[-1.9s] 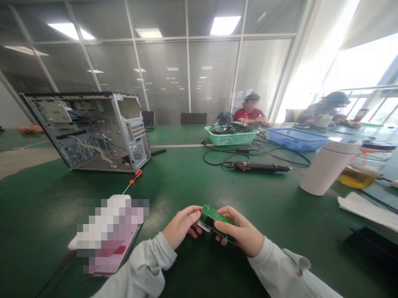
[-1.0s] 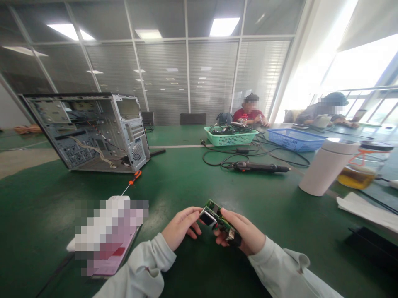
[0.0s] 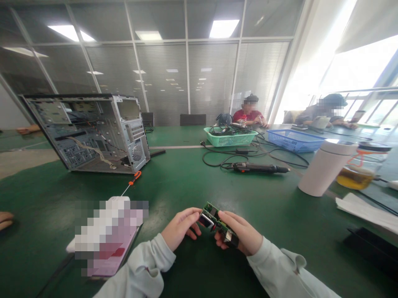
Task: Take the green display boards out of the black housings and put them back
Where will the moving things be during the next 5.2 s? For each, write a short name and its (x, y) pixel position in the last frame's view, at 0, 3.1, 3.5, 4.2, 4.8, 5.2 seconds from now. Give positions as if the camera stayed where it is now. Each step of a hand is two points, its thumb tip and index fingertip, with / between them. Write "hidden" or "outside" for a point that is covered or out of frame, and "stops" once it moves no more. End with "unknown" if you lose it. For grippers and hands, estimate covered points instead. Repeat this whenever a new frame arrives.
green display circuit board: (218, 223) (307, 232) (201, 228) (207, 228) (212, 229) (213, 217)
black plastic housing: (374, 252) (305, 240) (193, 230) (214, 219) (212, 231) (211, 229)
left hand: (203, 213)/(207, 216) (198, 210)/(204, 211) (186, 200)/(201, 208) (208, 225)/(205, 204) (195, 211)/(201, 223) (200, 213)/(205, 211)
right hand: (218, 211)/(215, 222) (307, 242)/(308, 227) (210, 233)/(203, 217) (220, 213)/(227, 215) (222, 217)/(220, 242) (218, 222)/(219, 214)

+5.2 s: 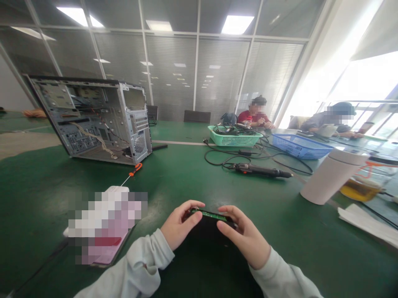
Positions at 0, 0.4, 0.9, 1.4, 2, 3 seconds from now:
green display circuit board: (213, 215) (214, 221) (216, 222) (198, 203) (198, 221) (200, 227)
black plastic housing: (213, 227) (215, 228) (218, 230) (217, 236) (234, 215) (226, 210)
left hand: (201, 210)/(205, 208) (208, 228)/(207, 213) (205, 218)/(207, 210) (186, 192)/(187, 194) (193, 200)/(193, 200) (196, 207)/(198, 208)
right hand: (218, 220)/(219, 213) (214, 229)/(217, 214) (215, 231)/(217, 217) (216, 226)/(216, 219) (233, 204)/(215, 224) (231, 219)/(235, 205)

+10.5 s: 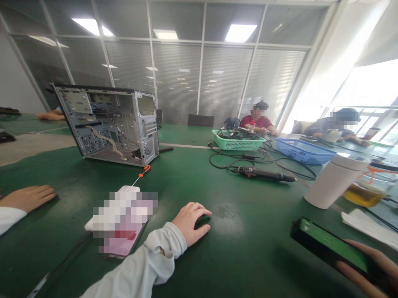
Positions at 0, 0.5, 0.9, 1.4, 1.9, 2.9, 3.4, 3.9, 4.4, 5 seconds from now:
green display circuit board: hidden (211, 215) (217, 215) (218, 220) (219, 226) (225, 216) (220, 221) (217, 226) (199, 203) (199, 205)
black plastic housing: (260, 229) (213, 216) (221, 215) (229, 215) (227, 223) (232, 218) (233, 236) (233, 250) (245, 225) (243, 212)
left hand: (209, 227)/(212, 216) (192, 218)/(205, 210) (206, 226)/(210, 208) (218, 232)/(213, 206) (203, 202)/(202, 226) (214, 219)/(214, 212) (212, 210)/(210, 216) (212, 214)/(213, 226) (198, 201)/(204, 205) (198, 193)/(207, 209)

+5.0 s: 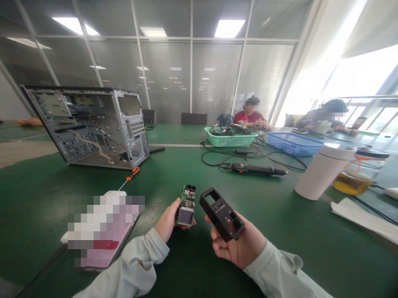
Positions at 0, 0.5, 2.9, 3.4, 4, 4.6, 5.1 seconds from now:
green display circuit board: (187, 206) (187, 206) (187, 207) (197, 228) (211, 214) (208, 214) (208, 217)
black plastic housing: (221, 214) (215, 212) (358, 247) stops
left hand: (184, 194)/(195, 211) (185, 193)/(193, 217) (183, 195)/(196, 209) (197, 213)/(202, 231) (199, 214)/(203, 230) (196, 207)/(196, 203) (195, 211)/(197, 200)
right hand: (223, 208)/(206, 220) (217, 220)/(218, 202) (286, 232)/(288, 211) (211, 215)/(204, 219) (219, 198)/(213, 215) (216, 203)/(207, 214) (212, 206)/(214, 214)

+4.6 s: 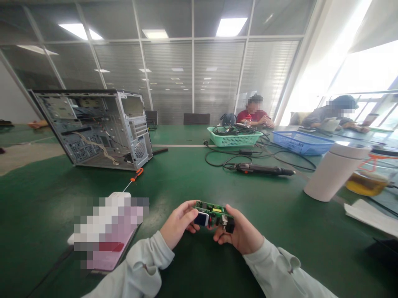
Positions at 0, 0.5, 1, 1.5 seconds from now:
green display circuit board: (213, 217) (214, 220) (211, 225) (215, 230)
left hand: (201, 210)/(201, 205) (201, 214)/(202, 202) (203, 213)/(203, 205) (205, 218)/(207, 211)
right hand: (222, 206)/(212, 217) (217, 208)/(219, 216) (215, 219)/(209, 216) (213, 217)/(212, 222)

